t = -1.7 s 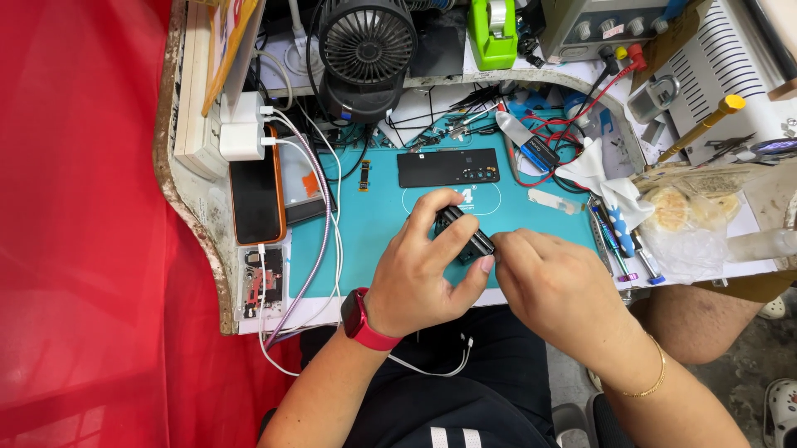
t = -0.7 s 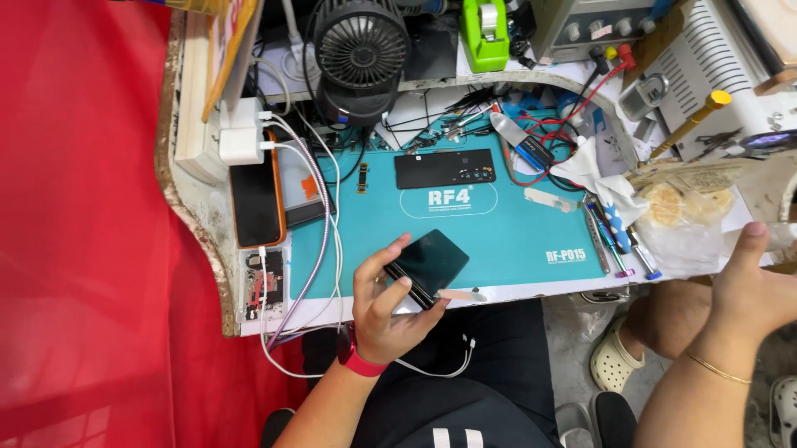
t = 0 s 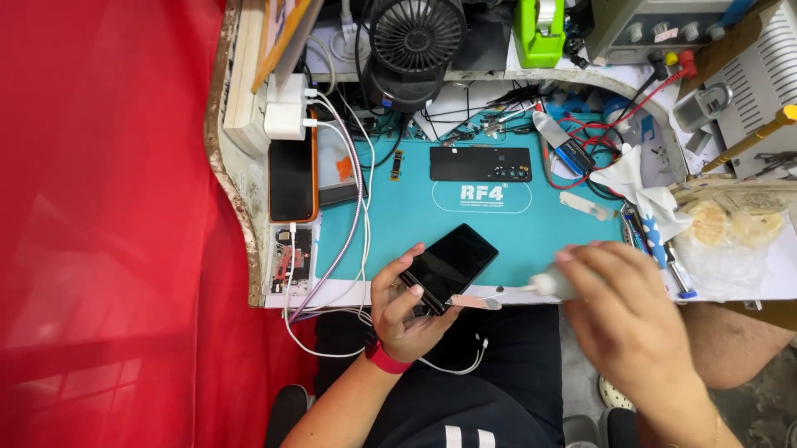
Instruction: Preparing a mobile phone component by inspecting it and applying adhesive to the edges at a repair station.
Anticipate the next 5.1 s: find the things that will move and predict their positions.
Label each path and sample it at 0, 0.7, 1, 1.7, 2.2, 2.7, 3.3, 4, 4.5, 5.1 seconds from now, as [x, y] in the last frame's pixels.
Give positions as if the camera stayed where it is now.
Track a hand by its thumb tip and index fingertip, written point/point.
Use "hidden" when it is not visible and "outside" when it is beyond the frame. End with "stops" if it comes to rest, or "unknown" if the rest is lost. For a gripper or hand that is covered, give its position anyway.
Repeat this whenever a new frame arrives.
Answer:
black foldable phone body: [445, 271] [433, 271] [434, 271] [508, 227] [513, 222] [515, 221] [518, 224] [516, 222] [518, 219] [513, 229]
thin pink pry card: [474, 302] [463, 295] [464, 295] [556, 243] [562, 238] hidden hidden hidden hidden hidden
clear needle-tip squeeze bottle: [563, 283] [488, 275] [504, 269] outside stops
left hand: [460, 302]/[421, 292] [448, 298]/[408, 286] [449, 298]/[407, 286] [538, 244]/[517, 215] [536, 229]/[522, 214] [536, 228]/[523, 209] [535, 228]/[525, 212] [532, 231]/[523, 215] [535, 231]/[525, 215] [528, 241]/[518, 226]
right hand: [573, 288]/[563, 258] [525, 266]/[500, 251] [535, 262]/[507, 250] [782, 245]/outside [644, 265]/[649, 234] [546, 234]/[529, 224] [554, 241]/[550, 249] [542, 247]/[547, 248] [543, 247]/[552, 261] [521, 264]/[527, 270]

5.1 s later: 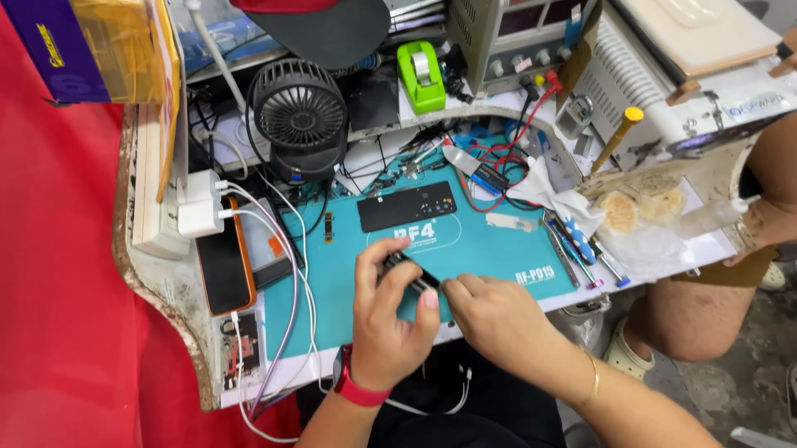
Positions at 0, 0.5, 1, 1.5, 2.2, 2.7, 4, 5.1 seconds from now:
black foldable phone body: [412, 275] [399, 287] [396, 295] stops
left hand: [425, 285]/[419, 270] [421, 306]/[403, 287] [419, 312]/[403, 293] [418, 310]/[403, 291] [421, 307]/[406, 288] [420, 313]/[407, 294] [416, 312]/[404, 293] [407, 311]/[402, 289]
right hand: [452, 294]/[458, 299] [446, 292]/[446, 290] [450, 298]/[445, 294] [451, 297]/[449, 294] [458, 299]/[446, 291] [453, 300]/[447, 291] [457, 300]/[448, 289] [467, 294]/[461, 281]

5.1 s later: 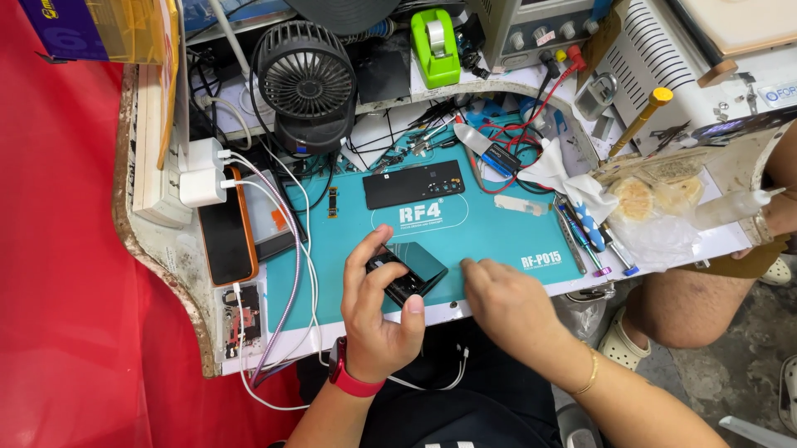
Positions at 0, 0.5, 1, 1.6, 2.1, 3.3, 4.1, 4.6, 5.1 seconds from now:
black foldable phone body: [401, 277] [396, 254] [397, 227] [408, 219] [408, 244] stops
copper-backed phone screen: [420, 263] [413, 249] [418, 237] [421, 228] [421, 252] [426, 265] stops
perforated metal tweezers: [569, 240] [569, 240] [569, 240] [569, 240] [563, 232] [459, 252] stops
left hand: [412, 294]/[408, 271] [378, 267]/[392, 256] [392, 260]/[394, 235] [405, 242]/[399, 236] [400, 257]/[414, 251] [394, 258]/[408, 256] [399, 252]/[406, 250] [395, 253]/[407, 250] [392, 254]/[406, 254]
right hand: [472, 280]/[466, 266] [430, 293]/[414, 215] [415, 273]/[430, 220] [413, 279]/[434, 228] [561, 241]/[568, 226] [479, 247]/[469, 249] [474, 246]/[472, 248] [472, 246]/[473, 247] [469, 246]/[465, 248]

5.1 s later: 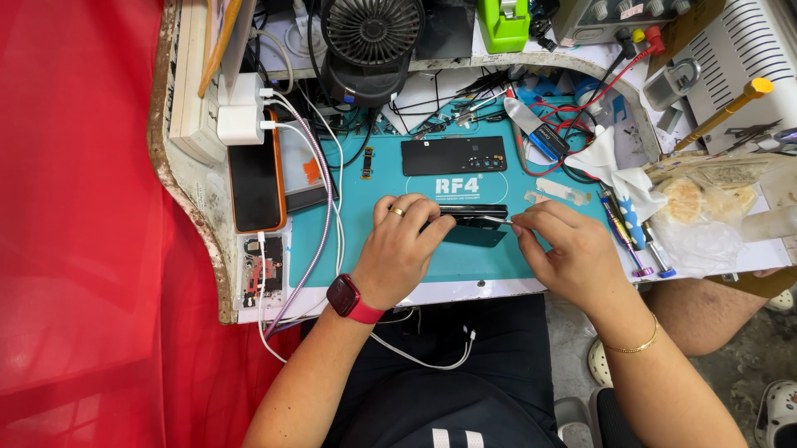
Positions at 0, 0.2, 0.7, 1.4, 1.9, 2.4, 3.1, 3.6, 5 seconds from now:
perforated metal tweezers: [509, 223] [509, 224] [512, 224] [465, 147] [502, 167] [513, 231] [508, 228] [516, 230] [570, 213]
left hand: [433, 222]/[449, 224] [432, 222]/[449, 224] [432, 224]/[448, 226] [432, 232]/[447, 232] [431, 231]/[446, 231] [431, 228]/[447, 231] [433, 228]/[448, 230] [434, 231]/[448, 232] [460, 250]/[475, 219]
right hand: [517, 223]/[512, 225] [519, 224]/[514, 227] [519, 223]/[513, 226] [466, 149]/[466, 147] [508, 172]/[502, 165] [519, 233]/[514, 230] [514, 229]/[513, 231] [519, 229]/[515, 228] [516, 250]/[505, 237]

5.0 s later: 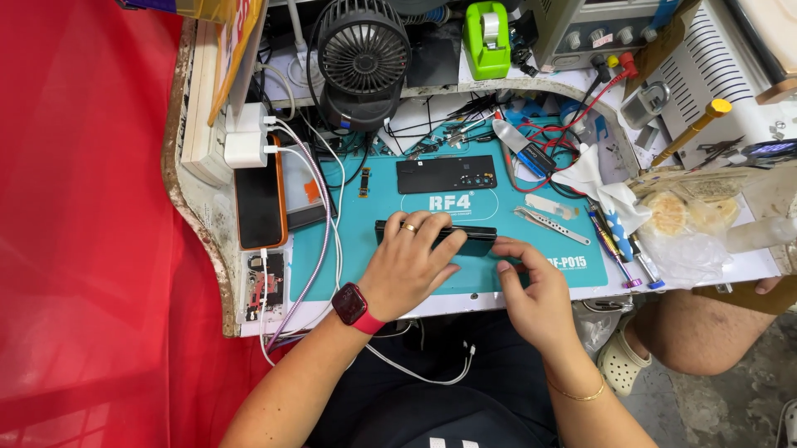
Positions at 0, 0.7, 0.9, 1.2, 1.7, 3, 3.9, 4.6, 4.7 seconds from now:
black foldable phone body: [438, 235] [441, 232] [445, 226] [450, 209] [400, 239] [395, 261] [404, 240] [420, 227] [422, 222]
copper-backed phone screen: [463, 248] [459, 249] [459, 246] [450, 231] [396, 262] [388, 295] [397, 269] [404, 258] [406, 259]
clear needle-tip squeeze bottle: [760, 234] [760, 234] [760, 234] [760, 234] [765, 236] [492, 290] outside [767, 253] [767, 253]
left hand: [452, 263]/[464, 232] [433, 258]/[450, 226] [437, 250]/[448, 226] [461, 234]/[428, 220] [427, 261]/[391, 244] [424, 285]/[387, 262] [430, 269]/[397, 243] [432, 262]/[398, 233] [433, 264]/[401, 232]
right hand: [505, 262]/[494, 250] [500, 259]/[490, 248] [504, 249]/[489, 238] [536, 233]/[524, 215] [742, 228]/[789, 246] [488, 303]/[484, 266] [770, 241]/outside [447, 247]/[432, 232] [448, 245]/[440, 236]

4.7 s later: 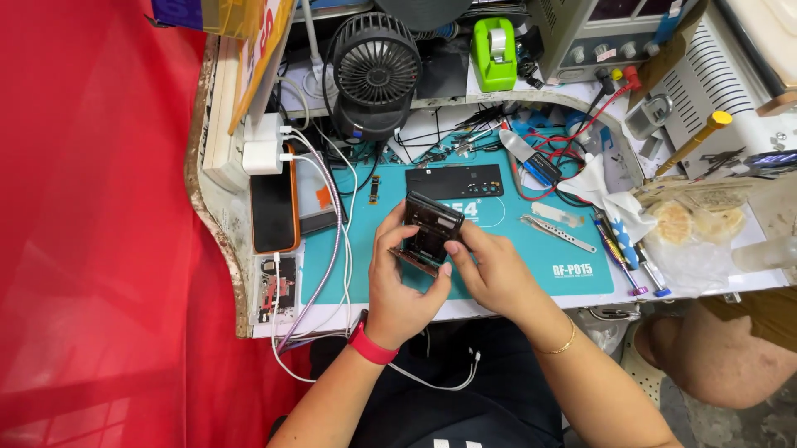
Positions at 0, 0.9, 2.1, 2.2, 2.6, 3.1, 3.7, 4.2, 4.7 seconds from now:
black foldable phone body: [432, 224] [549, 215] [514, 238] [509, 246] [491, 253] [457, 255] stops
copper-backed phone screen: [417, 259] [421, 191] [457, 163] stops
left hand: [443, 264]/[412, 232] [414, 186]/[401, 167] [492, 295]/[477, 219] [492, 301]/[472, 222] [474, 303]/[460, 230] [435, 291]/[438, 235] stops
right hand: [457, 247]/[449, 238] [578, 224]/[562, 221] [538, 247]/[519, 240] [525, 256]/[509, 250] [508, 276]/[491, 257] [659, 268]/[663, 261] [657, 284]/[652, 274] [647, 284]/[652, 271] [646, 275]/[644, 262]

